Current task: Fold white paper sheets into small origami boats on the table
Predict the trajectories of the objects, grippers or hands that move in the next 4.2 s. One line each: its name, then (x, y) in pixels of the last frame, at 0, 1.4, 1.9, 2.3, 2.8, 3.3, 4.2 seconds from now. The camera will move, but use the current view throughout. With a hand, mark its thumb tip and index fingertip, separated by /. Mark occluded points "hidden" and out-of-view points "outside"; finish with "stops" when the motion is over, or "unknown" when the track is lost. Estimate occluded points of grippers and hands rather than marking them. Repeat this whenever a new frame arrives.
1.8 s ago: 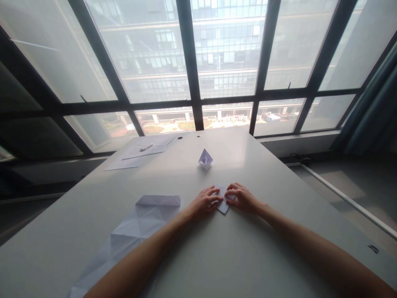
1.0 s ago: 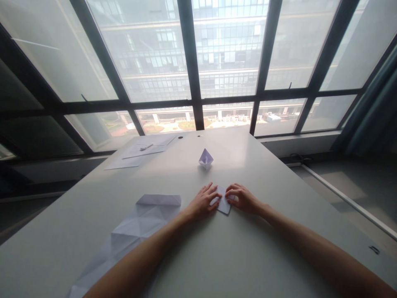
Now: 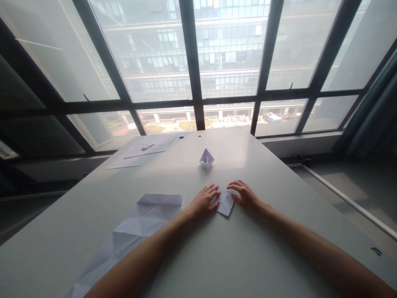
left hand: (218, 203)/(222, 194) (222, 209)/(221, 197) (221, 209)/(217, 200) (220, 204)/(217, 200) (216, 195)/(218, 191) (214, 194)/(219, 191) (215, 198)/(222, 197)
right hand: (232, 195)/(226, 191) (232, 195)/(228, 196) (228, 207)/(229, 200) (228, 201)/(228, 198) (232, 191)/(226, 185) (234, 191)/(229, 191) (231, 195)/(227, 196)

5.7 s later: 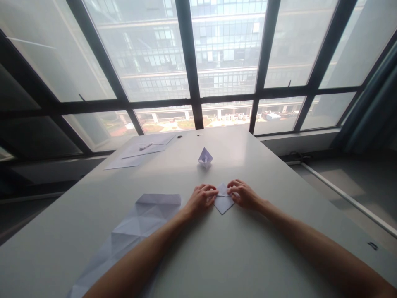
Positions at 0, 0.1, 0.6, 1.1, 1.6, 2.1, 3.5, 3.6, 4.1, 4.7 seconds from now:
left hand: (215, 197)/(221, 194) (216, 198)/(221, 193) (216, 195)/(220, 196) (215, 198)/(220, 197) (210, 193)/(217, 193) (211, 194)/(217, 193) (220, 206)/(228, 200) (220, 207)/(228, 201) (221, 214)/(229, 208) (213, 195)/(217, 194)
right hand: (233, 195)/(228, 196) (233, 195)/(227, 196) (230, 198)/(229, 202) (230, 195)/(224, 195) (228, 194)/(226, 197) (230, 192)/(227, 195) (229, 195)/(233, 198) (229, 195)/(230, 197) (232, 192)/(228, 195) (232, 189)/(232, 187)

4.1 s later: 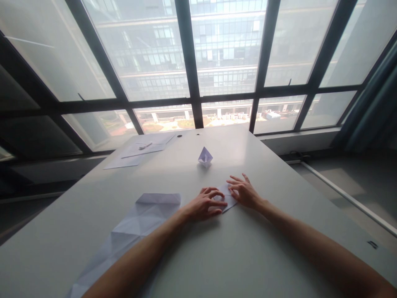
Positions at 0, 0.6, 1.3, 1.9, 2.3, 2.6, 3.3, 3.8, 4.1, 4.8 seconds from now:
small folded white paper: (226, 197) (224, 191) (224, 191) (224, 190) (223, 187) (223, 187) (222, 186) (222, 189) (222, 192) (224, 193)
left hand: (221, 213)/(229, 208) (213, 195)/(217, 193) (214, 196)/(215, 196) (215, 194)/(214, 192) (213, 190)/(213, 185) (213, 189)/(213, 184) (213, 189)/(214, 191) (215, 193)/(220, 192) (218, 198)/(223, 200) (218, 199)/(225, 198)
right hand: (232, 191)/(228, 194) (232, 188)/(232, 187) (233, 189)/(233, 184) (232, 187)/(231, 180) (232, 184)/(230, 178) (231, 185)/(229, 180) (231, 185)/(228, 186) (230, 189)/(227, 192) (229, 198)/(226, 197) (230, 192)/(227, 194)

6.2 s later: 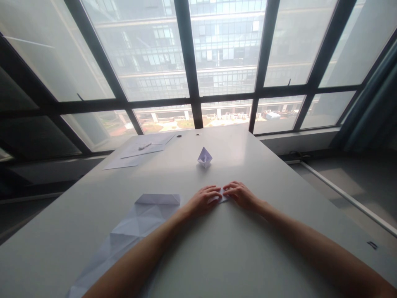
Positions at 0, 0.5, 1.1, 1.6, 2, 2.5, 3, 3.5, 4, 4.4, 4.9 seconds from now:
left hand: (218, 201)/(223, 199) (217, 200)/(223, 194) (218, 202)/(222, 195) (217, 202)/(223, 195) (219, 207)/(223, 194) (216, 200)/(220, 187) (216, 200)/(222, 194) (218, 203)/(221, 194) (220, 212)/(222, 195) stops
right hand: (228, 194)/(222, 197) (231, 192)/(224, 194) (230, 192)/(228, 193) (231, 189)/(230, 189) (231, 189)/(230, 190) (232, 190)/(230, 191) (232, 190)/(230, 191) (229, 192)/(227, 196) (226, 201)/(226, 194) (226, 202)/(226, 194) (228, 198)/(226, 193)

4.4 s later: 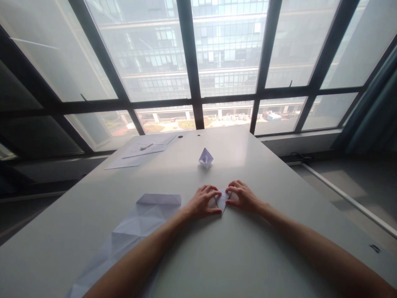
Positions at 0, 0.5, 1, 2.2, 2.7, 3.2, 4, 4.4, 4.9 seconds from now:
small folded white paper: (222, 200) (223, 200) (222, 195) (223, 191) (224, 194) (220, 198) stops
left hand: (221, 213)/(223, 195) (221, 211)/(223, 197) (220, 206)/(221, 194) (215, 197)/(219, 188) (216, 199)/(221, 190) (214, 198)/(219, 198) (218, 200)/(221, 197) stops
right hand: (227, 203)/(226, 195) (228, 199)/(226, 194) (228, 198)/(227, 193) (229, 193)/(225, 185) (232, 189)/(228, 177) (230, 204)/(223, 203) (226, 205)/(222, 199) stops

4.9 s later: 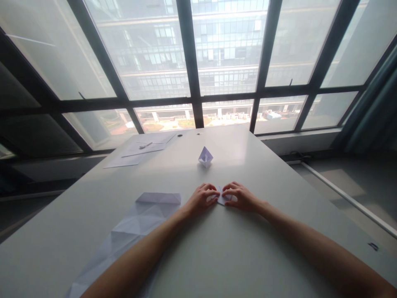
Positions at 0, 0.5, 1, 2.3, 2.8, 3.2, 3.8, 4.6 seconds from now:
small folded white paper: (221, 196) (221, 196) (221, 197) (221, 196) (221, 196) (222, 194) (223, 203) (223, 205)
left hand: (217, 199)/(221, 196) (217, 199)/(221, 195) (217, 198)/(221, 194) (217, 198)/(221, 193) (216, 199)/(221, 192) (217, 197)/(221, 190) (220, 196)/(221, 196) (221, 197)/(221, 187)
right hand: (226, 204)/(221, 198) (226, 204)/(221, 198) (226, 204)/(221, 197) (226, 204)/(221, 196) (226, 205)/(221, 191) (226, 206)/(219, 190) (224, 196)/(221, 192) (224, 196)/(226, 197)

